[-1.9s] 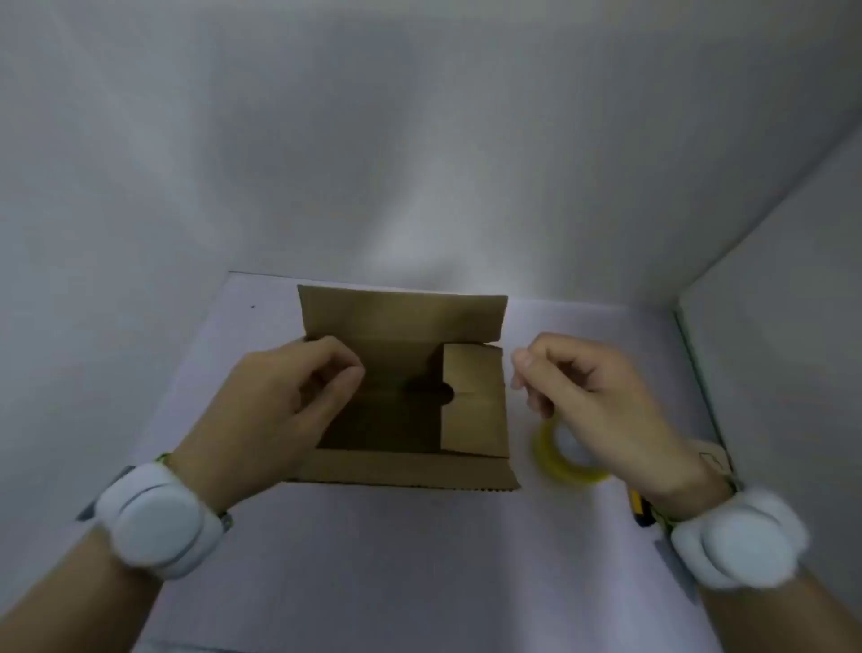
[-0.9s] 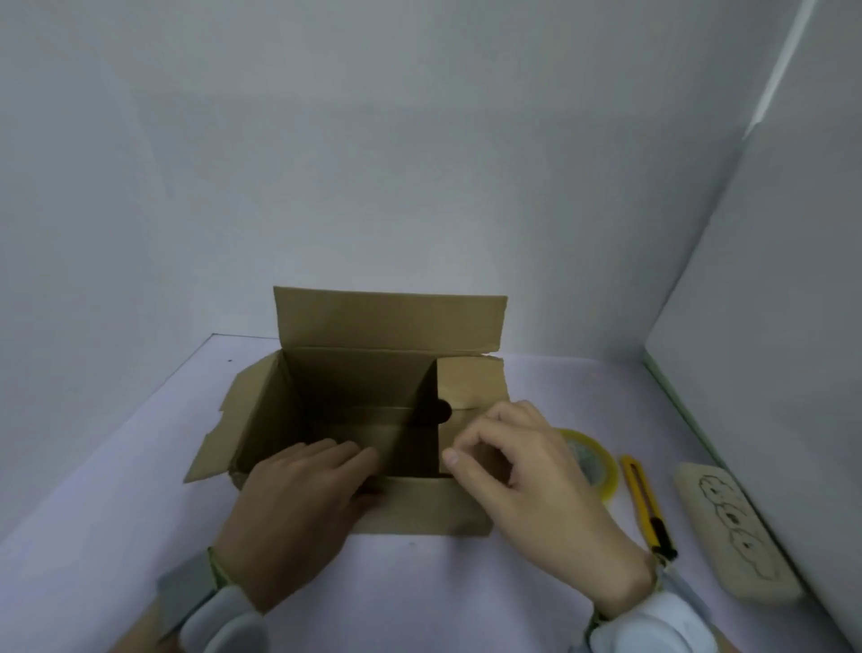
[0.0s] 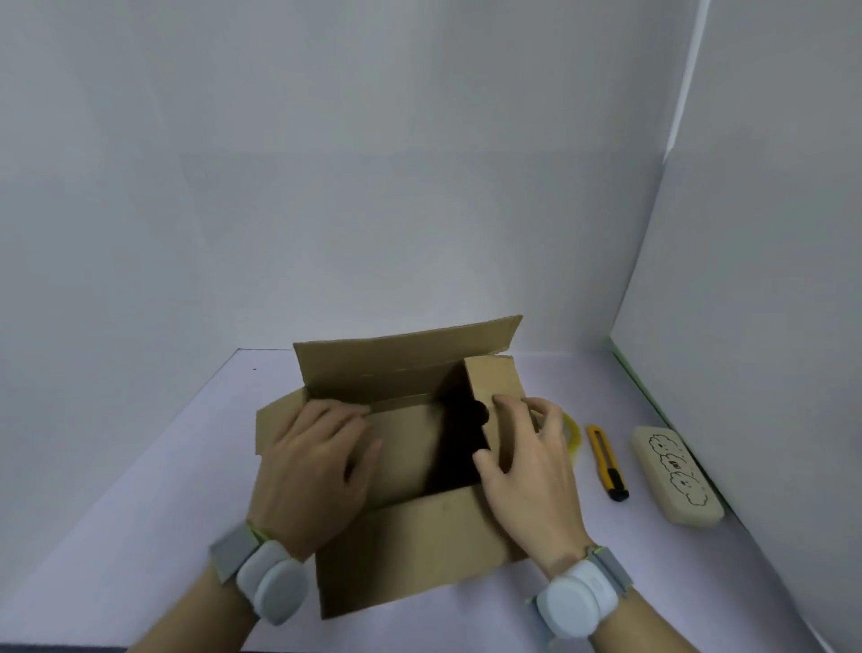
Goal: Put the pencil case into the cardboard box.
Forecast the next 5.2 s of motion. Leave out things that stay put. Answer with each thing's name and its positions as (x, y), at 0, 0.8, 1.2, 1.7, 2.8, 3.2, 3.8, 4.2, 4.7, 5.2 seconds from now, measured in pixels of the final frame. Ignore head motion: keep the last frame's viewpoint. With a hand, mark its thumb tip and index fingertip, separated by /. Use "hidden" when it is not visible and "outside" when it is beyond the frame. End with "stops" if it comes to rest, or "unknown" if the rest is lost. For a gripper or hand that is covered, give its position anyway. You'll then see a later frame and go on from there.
brown cardboard box: (401, 458) (421, 472) (420, 471) (417, 466) (419, 463) (417, 462) (419, 464) (418, 464) (421, 470) (421, 472)
cream pencil case with cartoon print: (677, 474) (677, 474) (677, 474) (677, 474) (677, 470) (671, 464) (624, 369) (558, 362) (475, 407) (424, 446)
left hand: (376, 441)/(371, 429) (308, 386)/(328, 385) (310, 386)/(337, 385) (319, 384)/(337, 383) (311, 378)/(339, 379) stops
right hand: (482, 449)/(494, 397) (557, 434)/(572, 419) (527, 443)/(529, 478) (519, 448)/(509, 459) (661, 503)/(680, 486) (659, 498)/(686, 484) (620, 428)/(646, 393) (572, 433)/(609, 371) (508, 470)/(519, 397) (463, 490)/(454, 425)

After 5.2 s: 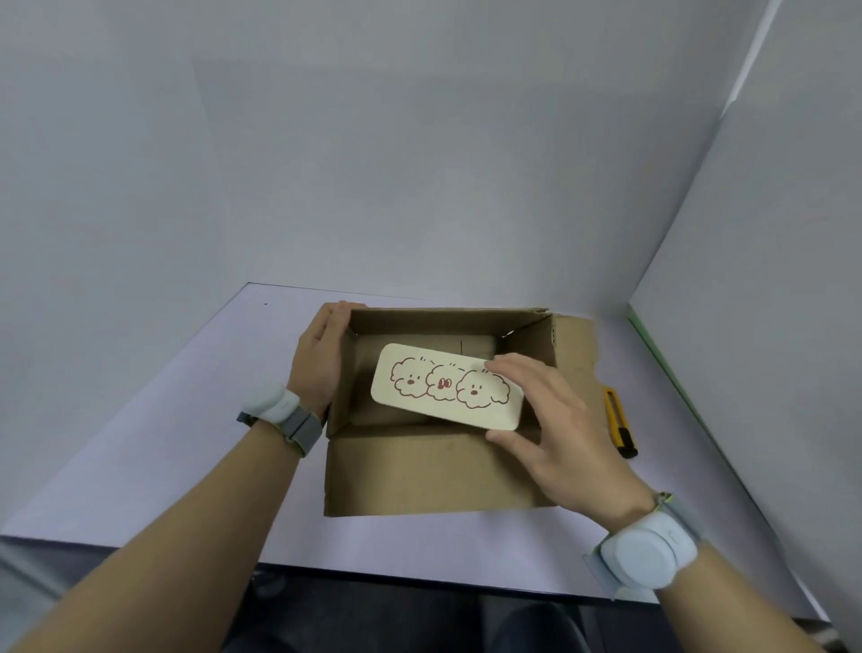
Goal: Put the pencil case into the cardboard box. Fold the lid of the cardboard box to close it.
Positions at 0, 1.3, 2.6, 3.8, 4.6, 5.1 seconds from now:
cream pencil case with cartoon print: (447, 386) (440, 394) (402, 394) (414, 401) stops
right hand: (491, 430)/(488, 365) (473, 403)/(495, 381) (431, 398)/(441, 396) (547, 384)/(541, 374) (672, 346)/(627, 337) (542, 378)/(543, 344)

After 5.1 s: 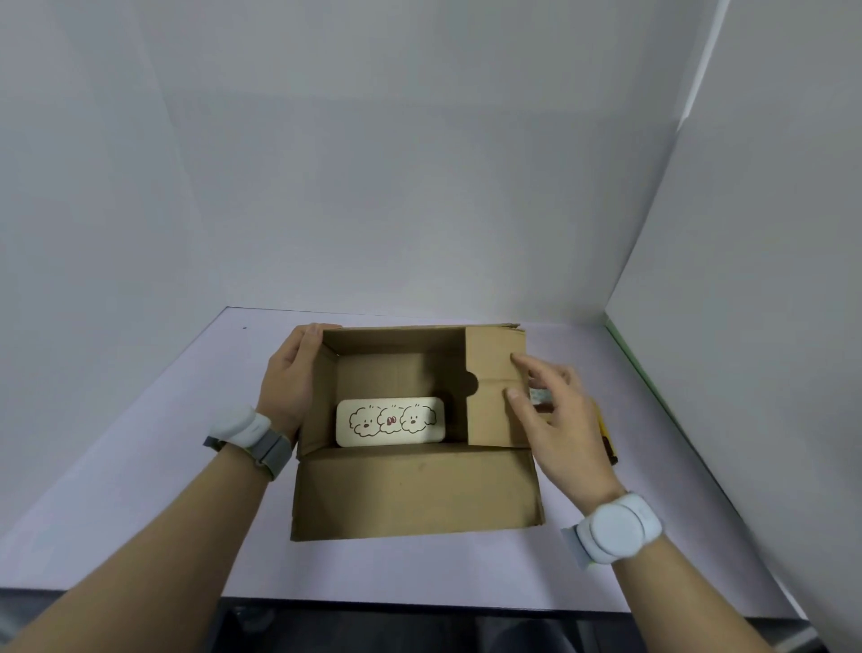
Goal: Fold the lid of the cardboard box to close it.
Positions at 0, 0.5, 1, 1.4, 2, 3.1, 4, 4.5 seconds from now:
brown cardboard box: (415, 420) (408, 410) (415, 408) (416, 410) (411, 403) (414, 381) (418, 388) (421, 384)
left hand: (314, 329)/(339, 333) (310, 314)/(334, 312) (279, 346)/(273, 327) (230, 355)/(251, 341) (280, 429)/(312, 388) (309, 417)/(311, 398) (316, 404)/(304, 364) (324, 389)/(330, 352)
right hand: (511, 389)/(511, 356) (497, 384)/(517, 333) (500, 384)/(515, 333) unknown

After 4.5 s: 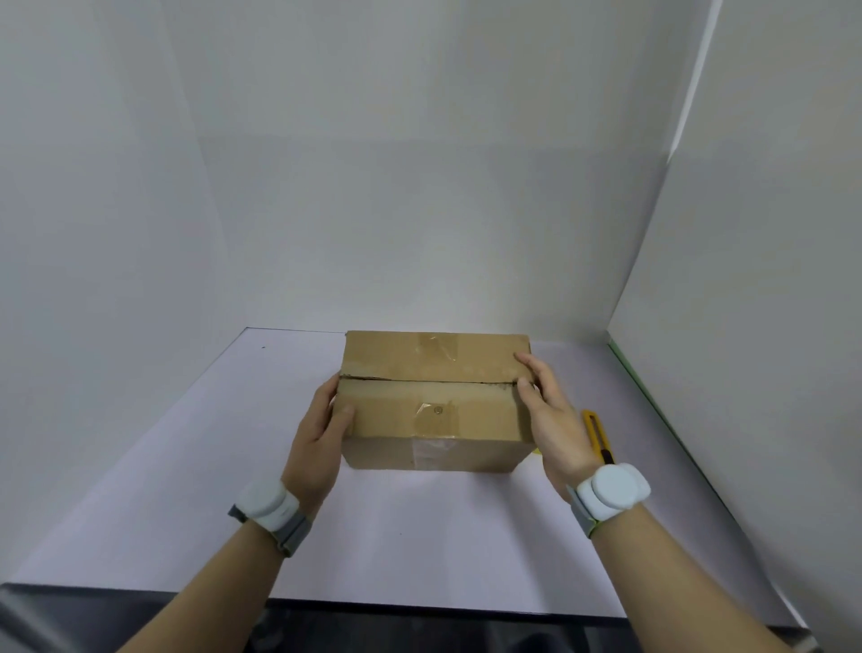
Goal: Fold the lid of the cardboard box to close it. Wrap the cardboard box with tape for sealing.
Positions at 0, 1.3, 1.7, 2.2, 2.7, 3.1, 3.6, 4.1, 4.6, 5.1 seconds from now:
brown cardboard box: (435, 401) (439, 439) stops
yellowish roll of packing tape: hidden (558, 419) (558, 416) (559, 411) (568, 389) (579, 324) (479, 353) (452, 379) (447, 373) (450, 367)
right hand: (521, 377)/(513, 354) (569, 412)/(555, 407) (565, 464)/(543, 426) (541, 452)/(552, 433) (555, 424)/(569, 406) (566, 365)/(584, 339) (481, 388)/(490, 356) (461, 409)/(469, 380) (491, 390)/(471, 372) (410, 393)/(430, 374)

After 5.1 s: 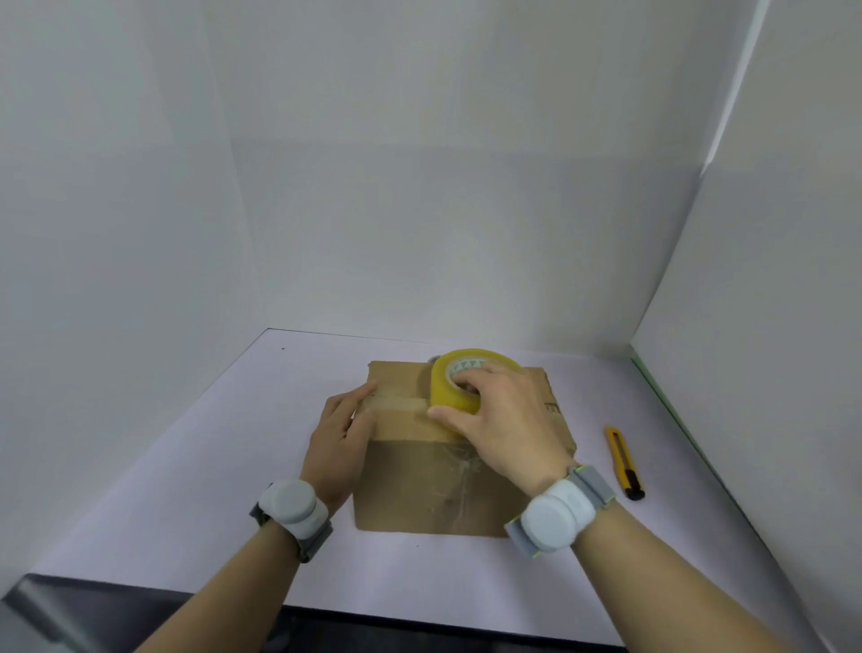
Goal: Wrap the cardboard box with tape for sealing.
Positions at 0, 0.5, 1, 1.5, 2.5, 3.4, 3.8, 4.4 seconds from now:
left hand: (363, 408)/(373, 381) (364, 414)/(387, 401) (444, 415)/(424, 373) (435, 396)/(429, 371) (430, 393)/(435, 384) (425, 389)/(428, 389) (422, 389)/(421, 400) (410, 388)/(417, 379)
right hand: (428, 403)/(449, 383) (462, 422)/(461, 404) (455, 386)/(460, 414) (451, 417)/(451, 380) (450, 417)/(453, 380) (440, 411)/(448, 376) stops

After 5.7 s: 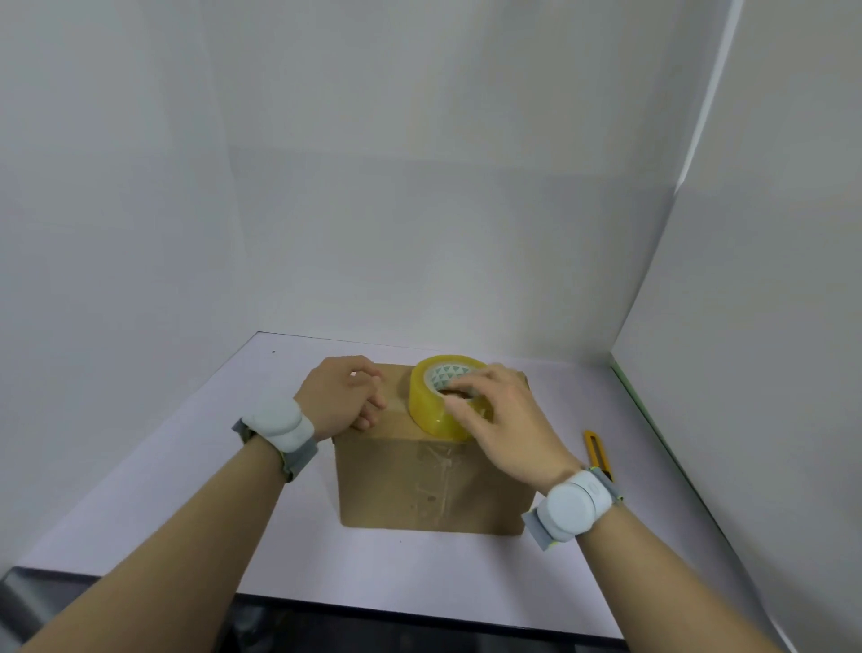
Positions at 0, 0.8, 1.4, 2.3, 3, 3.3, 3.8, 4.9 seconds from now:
yellowish roll of packing tape: (451, 394) (460, 391) (462, 370) (451, 371) (450, 370) (452, 368) (449, 370) (466, 366)
left hand: (371, 379)/(383, 386) (391, 363)/(393, 384) (398, 383)/(386, 372) (392, 383)/(390, 370) (394, 371)/(386, 369) (387, 379)/(383, 363) (384, 358)/(378, 364) (387, 390)/(402, 375)
right hand: (447, 398)/(446, 387) (486, 372)/(485, 375) (490, 374)/(481, 328) (485, 376)/(467, 329) (465, 370)/(474, 358) (468, 369)/(477, 356) (476, 371)/(477, 355) (485, 369)/(486, 352)

